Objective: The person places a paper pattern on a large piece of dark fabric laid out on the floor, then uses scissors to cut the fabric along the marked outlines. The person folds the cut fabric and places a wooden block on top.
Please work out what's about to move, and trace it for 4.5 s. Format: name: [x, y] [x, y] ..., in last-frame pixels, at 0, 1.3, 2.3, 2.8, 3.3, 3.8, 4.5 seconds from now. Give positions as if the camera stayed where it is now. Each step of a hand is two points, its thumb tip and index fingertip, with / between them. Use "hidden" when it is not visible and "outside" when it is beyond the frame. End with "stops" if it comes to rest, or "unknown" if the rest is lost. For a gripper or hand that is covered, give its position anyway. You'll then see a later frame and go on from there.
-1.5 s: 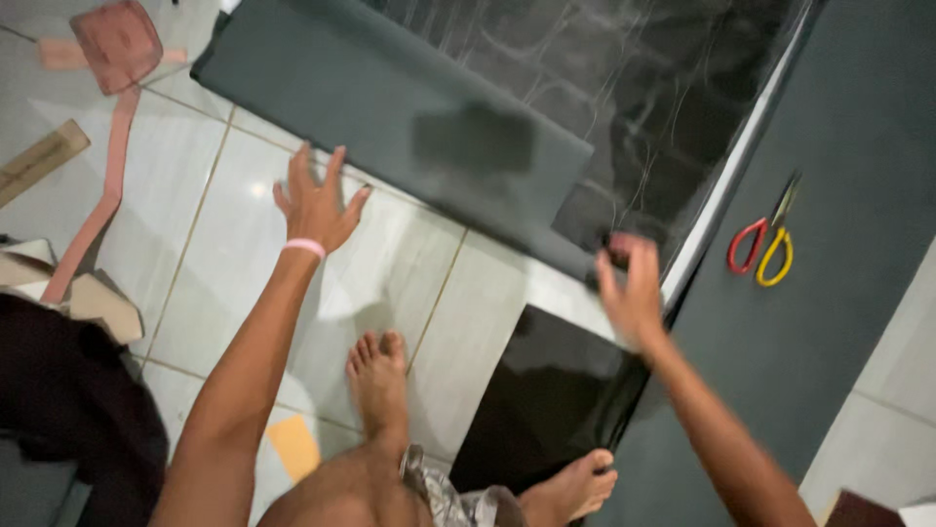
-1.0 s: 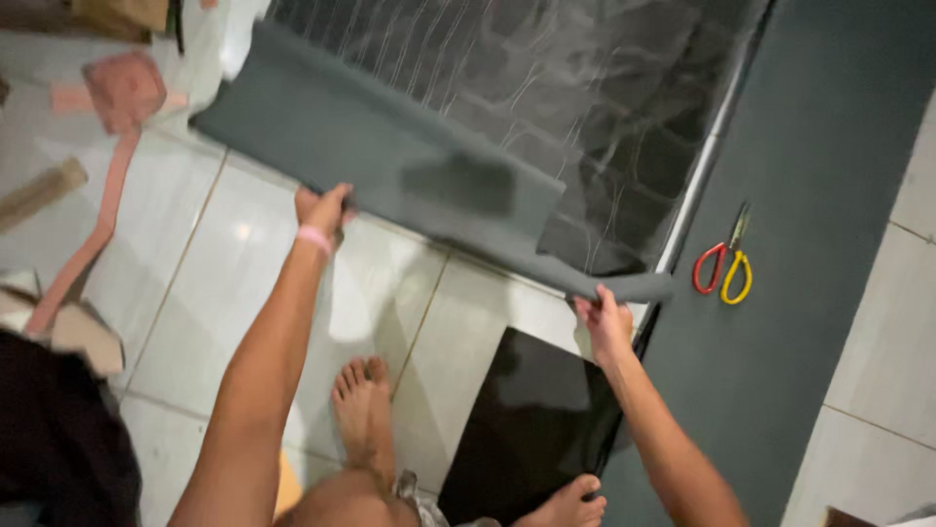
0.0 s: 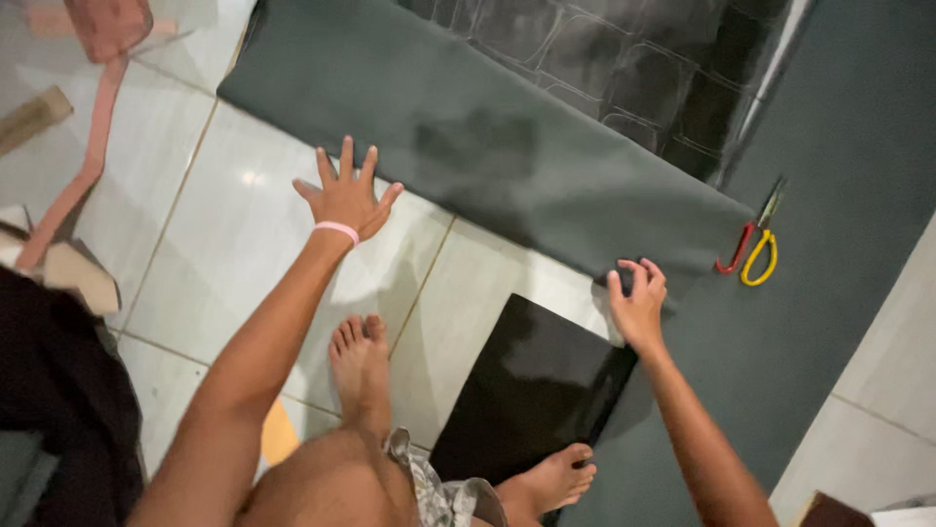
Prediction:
dark grey fabric sheet with traced outlines: [497, 124] [496, 111] [511, 154] [489, 215] [490, 176] [492, 151] [492, 137]
left hand: [399, 189]/[373, 148] [302, 143]/[265, 157] [334, 216]/[305, 197] [318, 293]/[283, 285] [319, 171]/[285, 137] [408, 219]/[402, 175] [434, 197]/[429, 147]
right hand: [609, 277]/[621, 262] [619, 239]/[641, 214] [682, 327]/[672, 334] [678, 382]/[672, 383] [738, 289]/[729, 260] [587, 289]/[602, 259] [562, 153]/[572, 137]

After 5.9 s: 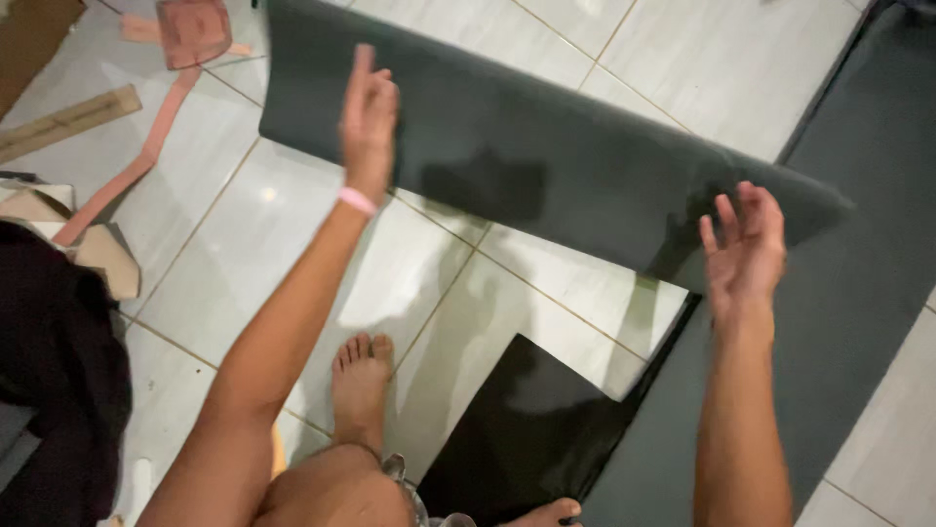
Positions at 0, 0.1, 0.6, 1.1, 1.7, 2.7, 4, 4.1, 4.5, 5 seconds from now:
dark grey fabric sheet with traced outlines: [526, 154] [523, 145] [524, 135] [457, 126] [431, 152] [420, 125] [415, 132] stops
brown rectangular pattern piece with pink strip: hidden hidden hidden hidden outside outside [702, 99] [725, 199] [668, 286] [756, 62]
left hand: [387, 107]/[374, 75] [435, 154]/[426, 111] [490, 218]/[495, 158] [514, 295]/[522, 267] [395, 277]/[358, 218] [441, 67]/[419, 32] [437, 86]/[416, 46] [434, 89]/[414, 48] [436, 75]/[415, 38] [433, 70]/[415, 22]
right hand: [753, 224]/[740, 218] [676, 217]/[675, 215] [647, 213]/[655, 212] [458, 231]/[451, 195] [494, 198]/[508, 182] [474, 195]/[486, 188] [730, 91]/[740, 93] [762, 188]/[771, 190] [708, 269]/[708, 273] [787, 84]/[798, 81]

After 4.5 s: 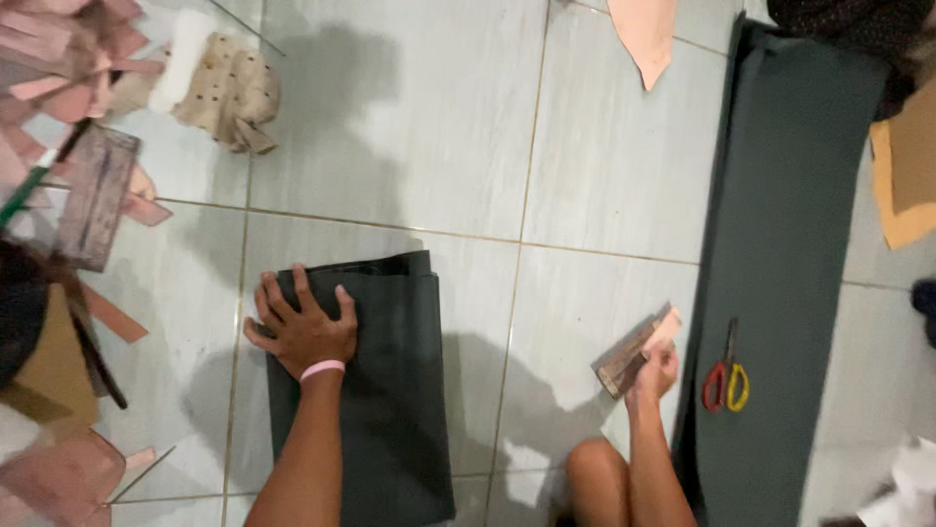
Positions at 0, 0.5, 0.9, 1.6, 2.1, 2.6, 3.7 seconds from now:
brown rectangular pattern piece with pink strip: [638, 353] [696, 307] [778, 462] outside outside stops
thin silver marking pen: [142, 474] [142, 474] [142, 474] [142, 474] [142, 474] [142, 474] [589, 441]
left hand: [338, 288]/[295, 267] [338, 302]/[290, 267] [404, 520]/[369, 500] [407, 526]/[380, 508] outside [62, 507]/outside outside
right hand: [667, 331]/[666, 327] [728, 309]/[732, 290] [817, 439]/[817, 403] outside/[831, 496] [368, 515]/[358, 496] [152, 505]/[85, 508] [599, 443]/[600, 439]

